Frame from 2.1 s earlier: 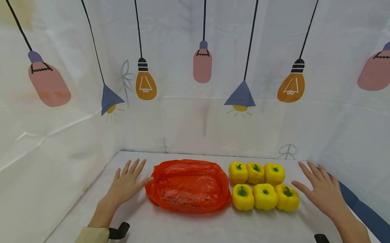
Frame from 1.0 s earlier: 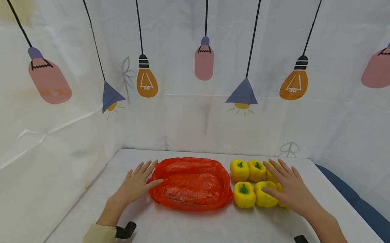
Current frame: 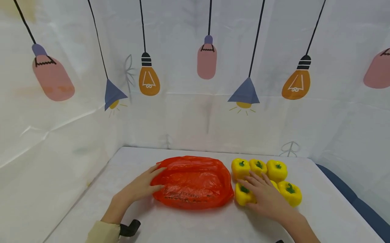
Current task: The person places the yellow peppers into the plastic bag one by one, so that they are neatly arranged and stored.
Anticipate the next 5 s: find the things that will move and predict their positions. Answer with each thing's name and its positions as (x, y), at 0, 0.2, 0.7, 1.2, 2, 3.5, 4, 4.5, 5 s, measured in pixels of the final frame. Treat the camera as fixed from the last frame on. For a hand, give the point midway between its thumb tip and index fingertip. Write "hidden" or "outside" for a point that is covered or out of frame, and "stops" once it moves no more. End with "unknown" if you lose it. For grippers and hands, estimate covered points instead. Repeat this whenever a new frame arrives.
yellow bell pepper: (244, 194) (244, 194) (241, 188) (224, 177) (190, 174) (180, 172) stops
right hand: (242, 195) (243, 196) (240, 190) (223, 181) (188, 174) (185, 174) (197, 175) (219, 174) (245, 178)

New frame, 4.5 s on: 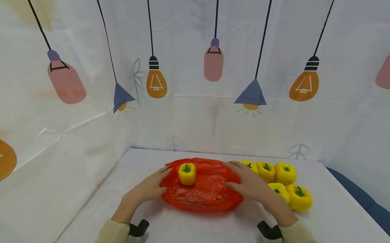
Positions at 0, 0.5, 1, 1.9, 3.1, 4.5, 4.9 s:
yellow bell pepper: (279, 194) (279, 194) (273, 196) (268, 193) (232, 175) (205, 174) (205, 173)
right hand: (226, 176) (253, 180) (268, 195) (267, 195) (233, 176) (202, 176) (203, 175)

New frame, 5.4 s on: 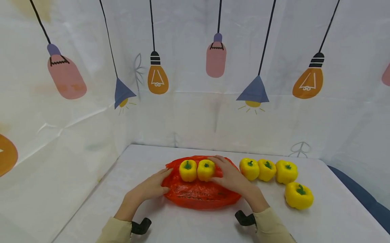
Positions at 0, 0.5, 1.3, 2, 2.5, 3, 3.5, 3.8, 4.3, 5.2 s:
yellow bell pepper: (299, 196) (299, 196) (299, 196) (299, 196) (300, 196) (297, 194) (287, 188) (279, 183) (254, 171) (226, 172)
right hand: (210, 171) (223, 170) (254, 171) (287, 181) (299, 193) (294, 192) (286, 186) (279, 183) (256, 172) (226, 172)

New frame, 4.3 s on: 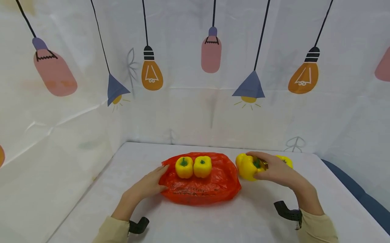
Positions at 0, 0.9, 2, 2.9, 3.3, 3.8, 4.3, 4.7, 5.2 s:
yellow bell pepper: (250, 167) (222, 168) stops
yellow bell pepper: (240, 161) (240, 161) (240, 161) (240, 161) (243, 165) (243, 165) (241, 158) (229, 161) (204, 176)
right hand: (251, 167) (223, 168) (222, 167) (245, 162) (245, 163) (243, 164) (241, 158) (229, 161) (202, 178)

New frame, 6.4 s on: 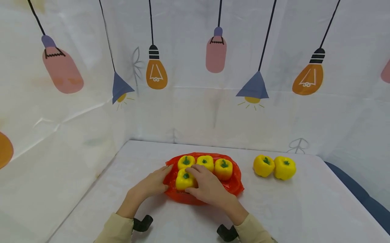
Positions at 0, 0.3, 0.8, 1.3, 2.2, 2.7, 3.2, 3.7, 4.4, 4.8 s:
yellow bell pepper: (264, 165) (264, 165) (264, 165) (264, 165) (260, 165) (256, 168) (248, 161) (229, 167) (207, 180) (206, 181)
right hand: (185, 183) (188, 182) (207, 169) (241, 158) (259, 166) (255, 168) (249, 161) (229, 167) (206, 182) (204, 183)

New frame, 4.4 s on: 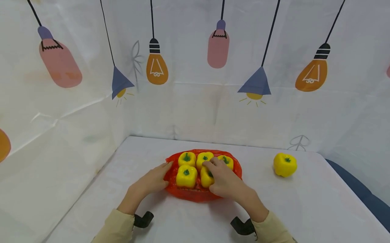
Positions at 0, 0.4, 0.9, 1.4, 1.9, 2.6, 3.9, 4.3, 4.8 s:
yellow bell pepper: (285, 165) (285, 165) (285, 165) (285, 165) (285, 165) (285, 165) (271, 172) (261, 167) (249, 163)
right hand: (207, 178) (205, 179) (207, 178) (219, 168) (248, 156) (275, 158) (268, 171) (259, 166) (245, 162)

